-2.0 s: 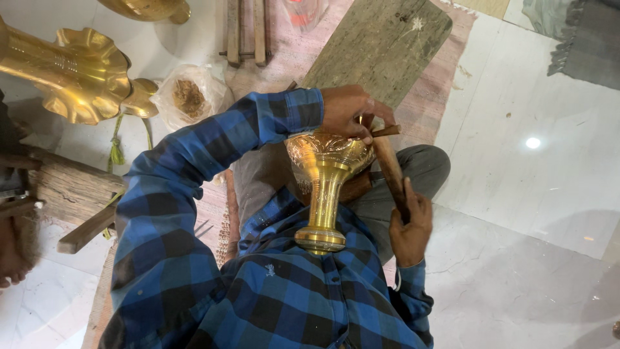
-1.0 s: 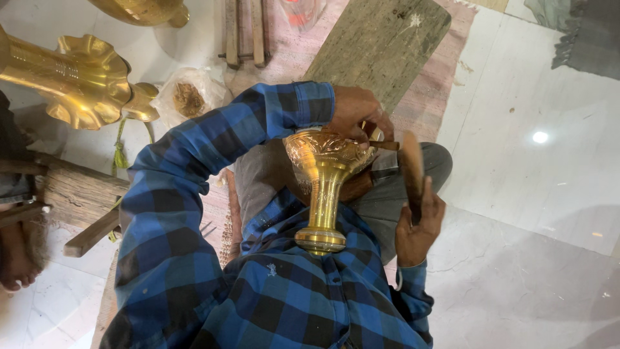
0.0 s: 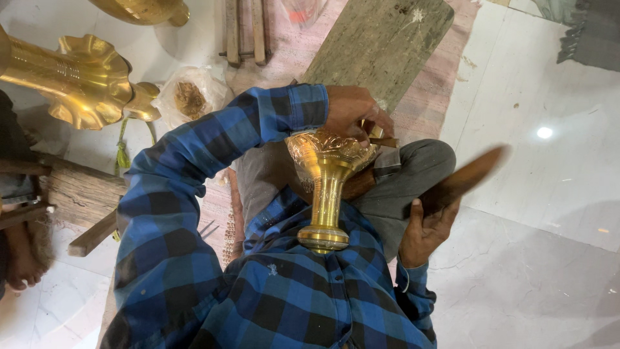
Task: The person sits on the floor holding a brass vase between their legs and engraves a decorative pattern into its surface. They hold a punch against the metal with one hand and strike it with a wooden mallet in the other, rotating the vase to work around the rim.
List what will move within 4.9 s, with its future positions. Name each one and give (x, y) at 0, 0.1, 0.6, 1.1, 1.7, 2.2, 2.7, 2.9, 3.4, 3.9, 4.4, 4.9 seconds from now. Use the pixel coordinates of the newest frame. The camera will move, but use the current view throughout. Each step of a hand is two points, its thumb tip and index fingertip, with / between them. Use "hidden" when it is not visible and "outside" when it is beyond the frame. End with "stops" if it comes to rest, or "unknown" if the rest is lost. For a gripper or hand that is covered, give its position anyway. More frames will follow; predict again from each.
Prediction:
small metal punch: (382, 142) (383, 144) (382, 146) (380, 143) (380, 144) (370, 139) (372, 141) (372, 143) (374, 151) (374, 147) (371, 150) (366, 148)
flat wooden mallet: (455, 184) (416, 176) (411, 180) (452, 183) (414, 179) (389, 183) (398, 180) (438, 179) (449, 203) (406, 179) (414, 179) (415, 183)
left hand: (366, 146)/(394, 137) (367, 146)/(393, 138) (362, 148)/(388, 141) (364, 146)/(391, 138) (364, 144)/(389, 141) (355, 142)/(381, 130) (357, 146)/(384, 134) (358, 148)/(387, 137) (359, 150)/(385, 149) (357, 149)/(386, 140) (355, 151)/(384, 146) (353, 152)/(379, 146)
right hand: (418, 200)/(444, 184) (413, 204)/(436, 185) (406, 209)/(429, 186) (412, 206)/(442, 188) (406, 212)/(426, 185) (389, 211)/(407, 183) (404, 211)/(416, 179) (408, 205)/(440, 185) (407, 212)/(432, 195) (402, 216)/(418, 186) (411, 212)/(432, 187) (408, 213)/(431, 192)

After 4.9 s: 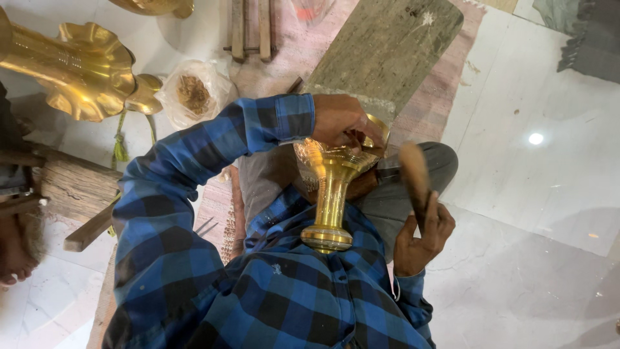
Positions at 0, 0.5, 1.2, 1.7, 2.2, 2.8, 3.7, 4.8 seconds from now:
small metal punch: (371, 149) (371, 146) (368, 149) (323, 91) (328, 107) (353, 115) (370, 111) (367, 120)
flat wooden mallet: (418, 185) (399, 183) (467, 211) (399, 173) (400, 164) (413, 164) (444, 86) (440, 111)
left hand: (357, 152)/(384, 147) (359, 150)/(383, 142) (352, 148)/(381, 145) (321, 102)/(320, 63) (326, 124)/(329, 90) (349, 130)/(354, 96) (364, 129)/(375, 98) (356, 133)/(367, 101)
right hand: (409, 215)/(433, 195) (405, 214)/(419, 184) (424, 212)/(453, 202) (397, 207)/(412, 179) (404, 198)/(418, 170) (397, 202)/(418, 176) (454, 133)/(464, 88) (458, 150)/(464, 113)

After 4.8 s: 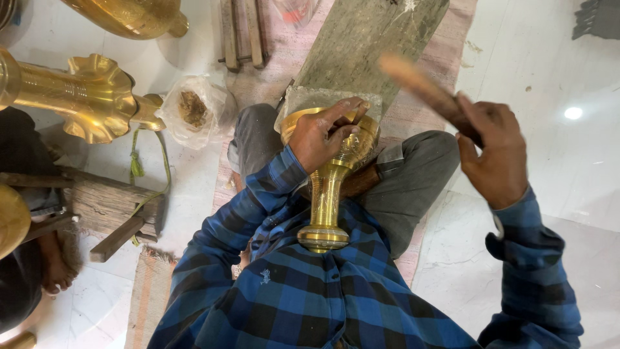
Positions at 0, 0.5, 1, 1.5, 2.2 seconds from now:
flat wooden mallet: (434, 98) (430, 101) (449, 94) (468, 87) (406, 133)
right hand: (458, 136)/(459, 98) (462, 131)/(459, 94) (458, 136)/(461, 95) (451, 140)/(465, 100) (427, 167)/(424, 134)

